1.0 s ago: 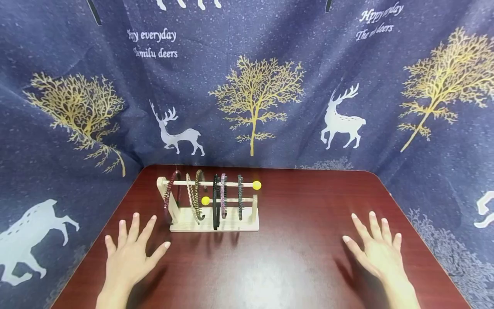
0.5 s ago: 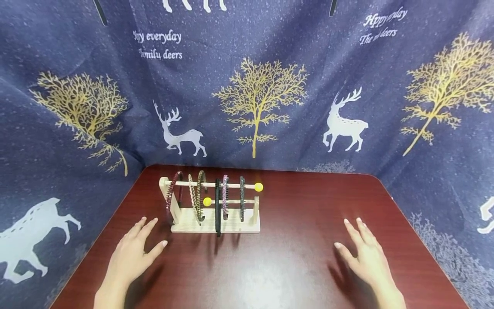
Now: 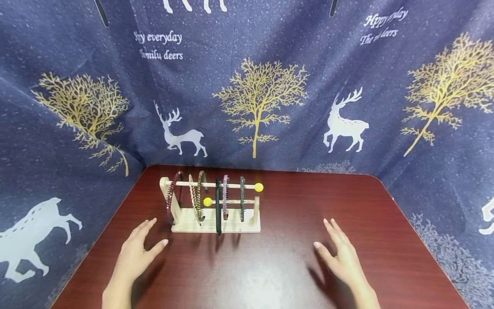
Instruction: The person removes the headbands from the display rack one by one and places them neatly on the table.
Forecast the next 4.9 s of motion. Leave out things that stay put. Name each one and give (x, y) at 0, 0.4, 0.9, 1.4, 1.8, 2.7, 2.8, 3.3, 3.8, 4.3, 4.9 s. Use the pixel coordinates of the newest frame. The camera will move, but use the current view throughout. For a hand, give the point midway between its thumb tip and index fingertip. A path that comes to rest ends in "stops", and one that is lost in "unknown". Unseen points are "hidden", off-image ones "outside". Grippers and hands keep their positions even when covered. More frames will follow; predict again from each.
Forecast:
dark gray rhinestone headband: (242, 197) (242, 197) (242, 197) (242, 197) (242, 197) (242, 197) (242, 197) (242, 197) (243, 198) (245, 193) (252, 189)
left hand: (159, 231) (159, 230) (163, 227) (168, 227) (171, 226) (179, 223) stops
right hand: (320, 234) (311, 231) (299, 228) (284, 226) (274, 224) (255, 216) (253, 215) (244, 215) (242, 221) (244, 217) (250, 213)

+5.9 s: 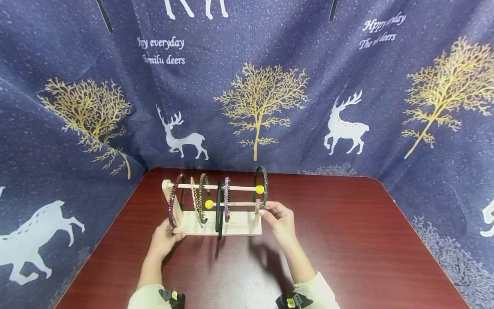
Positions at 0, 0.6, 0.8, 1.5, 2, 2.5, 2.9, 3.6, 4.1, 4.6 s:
dark gray rhinestone headband: (262, 186) (268, 181) (271, 179) (291, 183) (289, 180) (287, 182) (289, 185) (293, 190) stops
right hand: (260, 210) (265, 204) (270, 203) (288, 203) (286, 197) (283, 196) (285, 198) (287, 202) (287, 201) (287, 197)

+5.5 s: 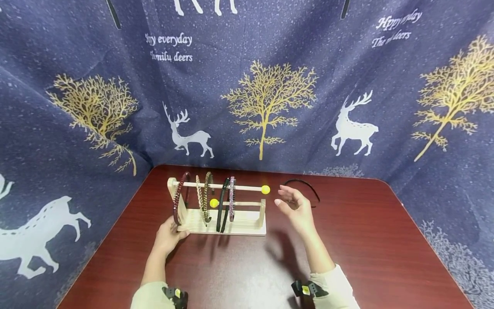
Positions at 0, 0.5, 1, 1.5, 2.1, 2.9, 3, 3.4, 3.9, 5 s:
purple rhinestone headband: (232, 199) (232, 199) (232, 199) (231, 199) (233, 201) (236, 199) (236, 198) (241, 194) (250, 190) (275, 189)
right hand: (278, 195) (255, 201) (238, 204) (231, 207) (231, 209) (233, 208) (233, 208) (239, 207) (249, 203) (277, 202)

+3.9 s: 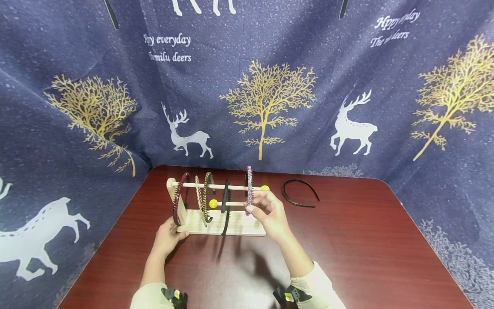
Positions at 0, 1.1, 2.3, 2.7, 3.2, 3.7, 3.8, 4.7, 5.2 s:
purple rhinestone headband: (249, 190) (275, 189) (325, 194) (331, 196) (343, 192) (341, 191) (339, 191) (340, 196) (342, 197)
right hand: (248, 203) (277, 202) (322, 201) (330, 200) (337, 199) (334, 199) (332, 198) stops

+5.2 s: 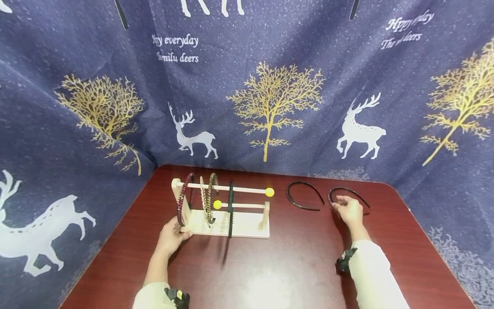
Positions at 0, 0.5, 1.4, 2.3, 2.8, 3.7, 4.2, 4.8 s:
black toothed headband: (231, 209) (231, 209) (231, 209) (231, 209) (231, 209) (229, 209) (231, 205) (235, 193)
right hand: (335, 200) (324, 192) (296, 193) (268, 198) (249, 201) (229, 201) (228, 204) (232, 208)

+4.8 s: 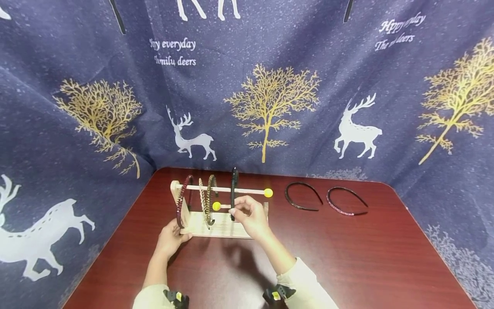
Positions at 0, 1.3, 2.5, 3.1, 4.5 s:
black toothed headband: (234, 194) (259, 183) (296, 198) (302, 211) (297, 230)
right hand: (231, 209) (259, 207) (297, 220) (305, 236) (301, 252)

